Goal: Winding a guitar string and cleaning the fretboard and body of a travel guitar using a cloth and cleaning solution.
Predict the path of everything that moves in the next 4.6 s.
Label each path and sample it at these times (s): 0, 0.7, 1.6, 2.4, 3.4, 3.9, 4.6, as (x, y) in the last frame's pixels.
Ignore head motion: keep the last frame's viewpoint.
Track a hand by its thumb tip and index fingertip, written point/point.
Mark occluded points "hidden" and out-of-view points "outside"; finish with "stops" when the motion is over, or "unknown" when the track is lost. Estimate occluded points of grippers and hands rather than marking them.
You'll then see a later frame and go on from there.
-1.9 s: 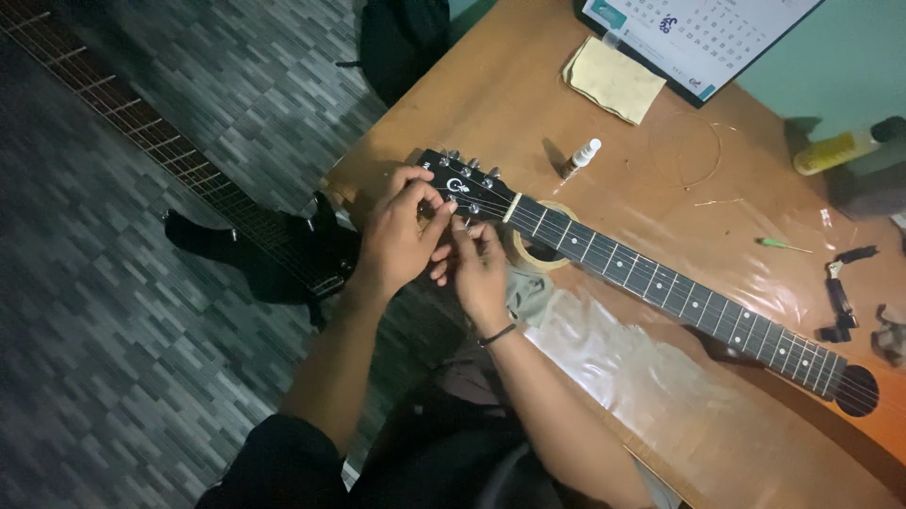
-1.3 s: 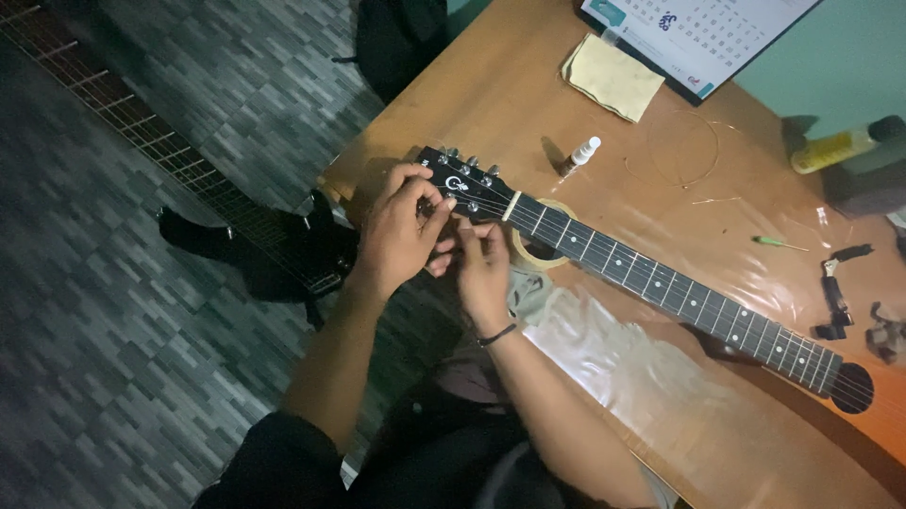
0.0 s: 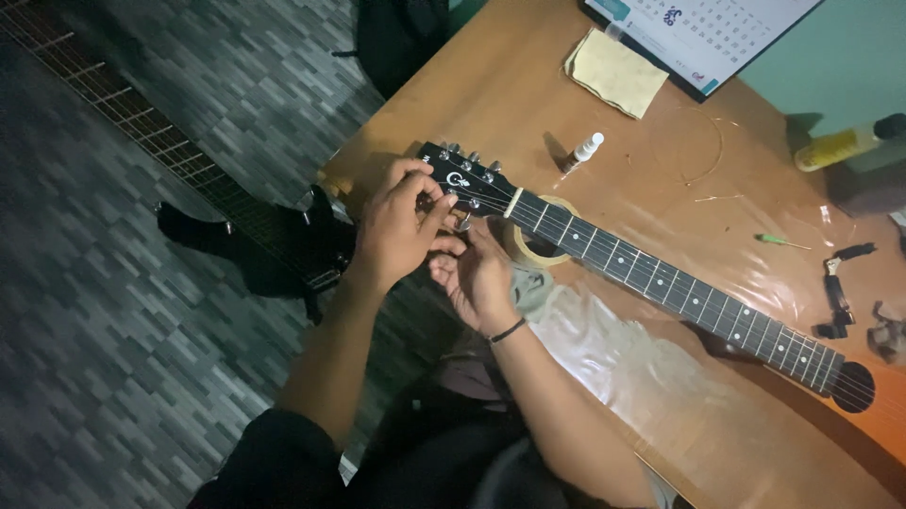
right hand: (468, 229)/(442, 220) (474, 222)/(450, 221) (463, 216)/(463, 226) (464, 221)/(456, 228) (459, 216)/(462, 226) (468, 225)/(453, 226) (470, 225)/(456, 221)

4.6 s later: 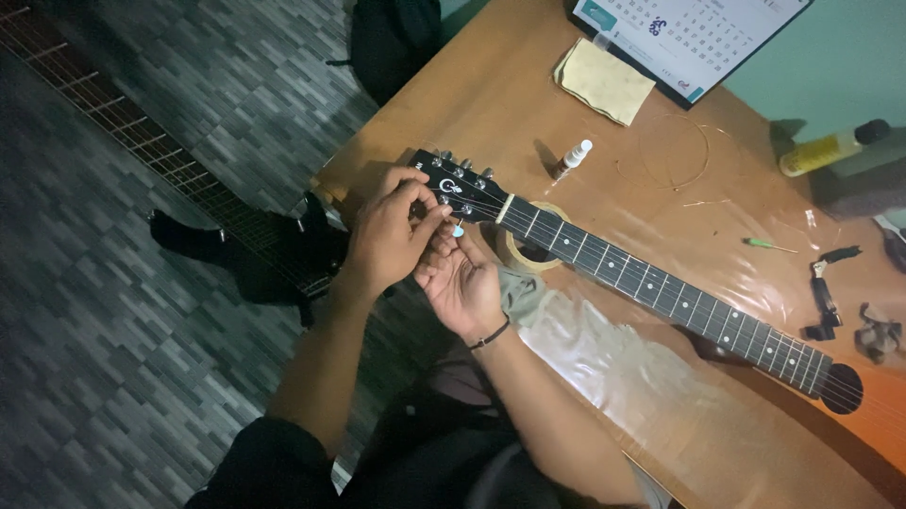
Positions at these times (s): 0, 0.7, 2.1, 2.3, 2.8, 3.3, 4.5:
roll of masking tape: (534, 238) (534, 238) (534, 238) (534, 238) (534, 238) (534, 240) (551, 210)
left hand: (446, 210)/(430, 213) (448, 209)/(430, 212) (446, 209)/(430, 210) (448, 211)/(433, 211) (456, 230)/(438, 229) (545, 281)/(501, 238) (565, 247)/(528, 197)
right hand: (462, 233)/(449, 229) (467, 227)/(458, 234) (459, 231)/(450, 234) (461, 229)/(441, 231) (649, 309)/(689, 268) (679, 334)/(697, 284) (664, 325)/(694, 282)

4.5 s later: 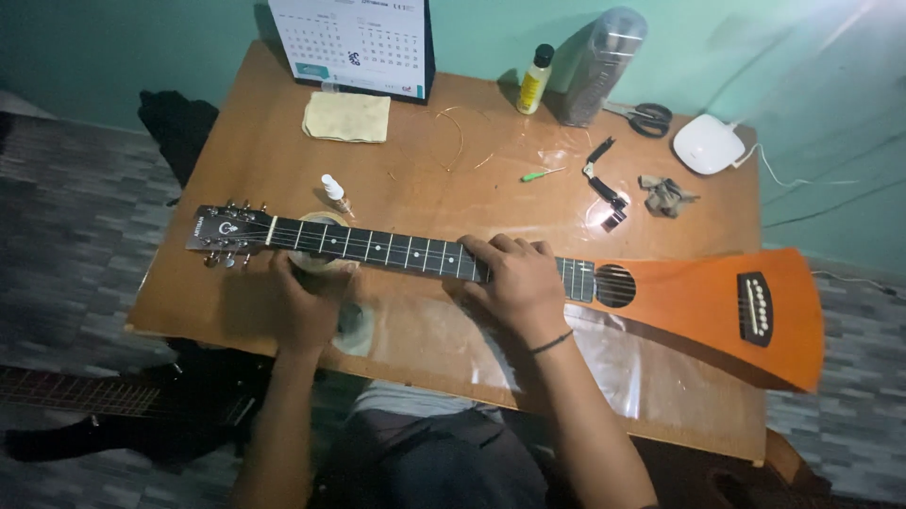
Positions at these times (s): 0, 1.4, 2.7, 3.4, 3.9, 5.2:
small spray bottle with white nozzle: (337, 195) (337, 195) (330, 194) (398, 172) (468, 273) (464, 281)
stained grey-green cloth: (665, 195) (665, 195) (665, 195) (665, 195) (665, 194) (498, 265)
left hand: (353, 269)/(296, 247) (443, 298)/(430, 242) (328, 193)/(322, 172) (405, 180)/(390, 136) (467, 263)/(455, 219) (482, 267)/(482, 271)
right hand: (461, 288)/(465, 241) (531, 279)/(547, 240) (466, 336)/(464, 327) (553, 289)/(564, 275) (675, 192)/(662, 178) (531, 293)/(536, 298)

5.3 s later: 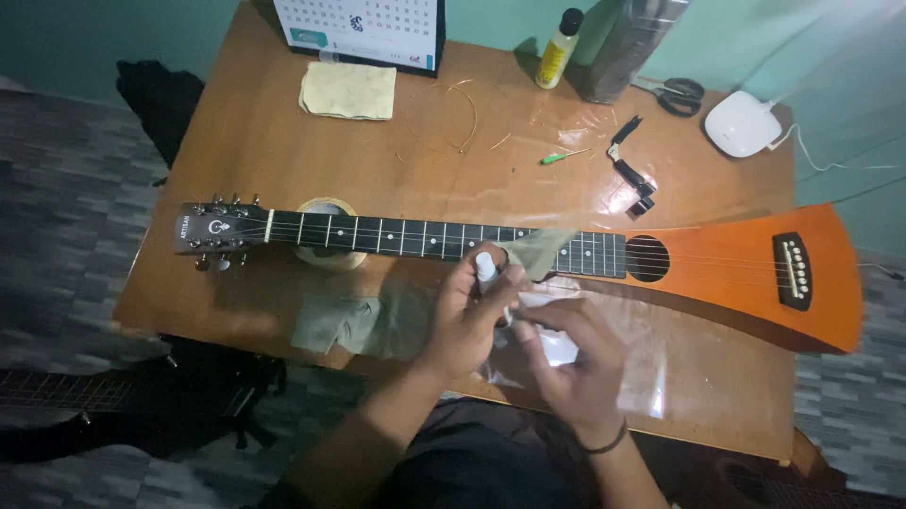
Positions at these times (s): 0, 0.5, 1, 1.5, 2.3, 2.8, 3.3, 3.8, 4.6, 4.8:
small spray bottle with white nozzle: (491, 284) (493, 358) (539, 345) (513, 369) (562, 378) (586, 349) (591, 346) (585, 335) (554, 347) (553, 347)
stained grey-green cloth: (535, 254) (481, 286) (507, 278) (503, 279) (463, 320) (463, 329) (487, 331) (492, 322) stops
left hand: (517, 274)/(506, 283) (483, 314)/(466, 316) (478, 297)/(484, 313) (478, 278)/(485, 264) (396, 258)/(539, 234) (395, 267)/(545, 240) (406, 262)/(560, 263) (399, 265)/(541, 253) (404, 282)/(520, 244) (408, 288)/(524, 243)
right hand: (518, 326)/(521, 313) (483, 383)/(478, 358) (496, 338)/(528, 299) (483, 342)/(487, 324) (529, 351)/(532, 354) (535, 332)/(553, 340) (546, 339)/(557, 346) (578, 343)/(571, 333) (530, 322)/(548, 375) (531, 320)/(546, 378)

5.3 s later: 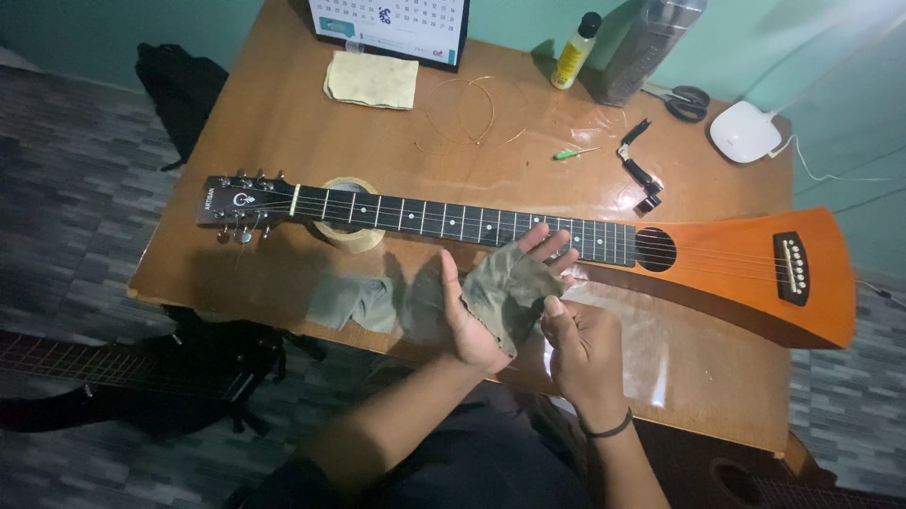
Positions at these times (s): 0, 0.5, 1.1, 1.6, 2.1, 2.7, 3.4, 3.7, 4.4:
small spray bottle with white nozzle: (597, 250) (625, 171) (579, 163) stops
stained grey-green cloth: (508, 293) (477, 306) (495, 289) (523, 329) (553, 285) (575, 233) (575, 193) (547, 225) (526, 238)
left hand: (437, 257)/(543, 225) (432, 236)/(459, 292) (446, 227)/(538, 229) (502, 278)/(557, 298) (516, 307)/(529, 301) (576, 242)/(559, 224) (556, 184)/(556, 176) (537, 264)/(541, 241) (473, 252)/(472, 200)
right hand: (554, 294)/(559, 354) (615, 167)/(605, 185) (571, 172)/(593, 130) (553, 304)/(555, 331) (582, 282)/(580, 283) (604, 217)/(598, 214) (614, 181)/(611, 175) (593, 251)/(583, 240) (486, 253)/(517, 193)

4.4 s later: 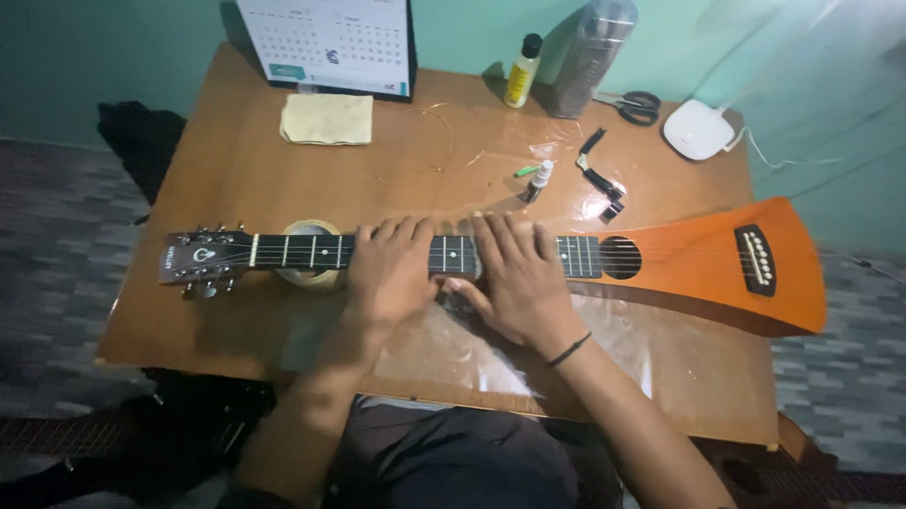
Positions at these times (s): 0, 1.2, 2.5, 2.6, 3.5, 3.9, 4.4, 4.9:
stained grey-green cloth: (488, 262) (585, 253) (750, 256) (745, 250) (532, 252) (552, 256) (541, 262) (532, 259)
left hand: (440, 280)/(434, 228) (583, 324)/(583, 313) (628, 477)/(650, 403) (626, 427)/(629, 343) (509, 308)/(524, 257) (509, 315)/(522, 261) (524, 293)/(512, 254) (513, 236)/(512, 233)
right hand: (449, 282)/(475, 217) (558, 271)/(586, 213) (695, 251)/(730, 207) (665, 259)/(702, 211) (557, 280)/(539, 233) (559, 302)/(568, 256) (569, 289)/(572, 262) (560, 242)/(561, 237)

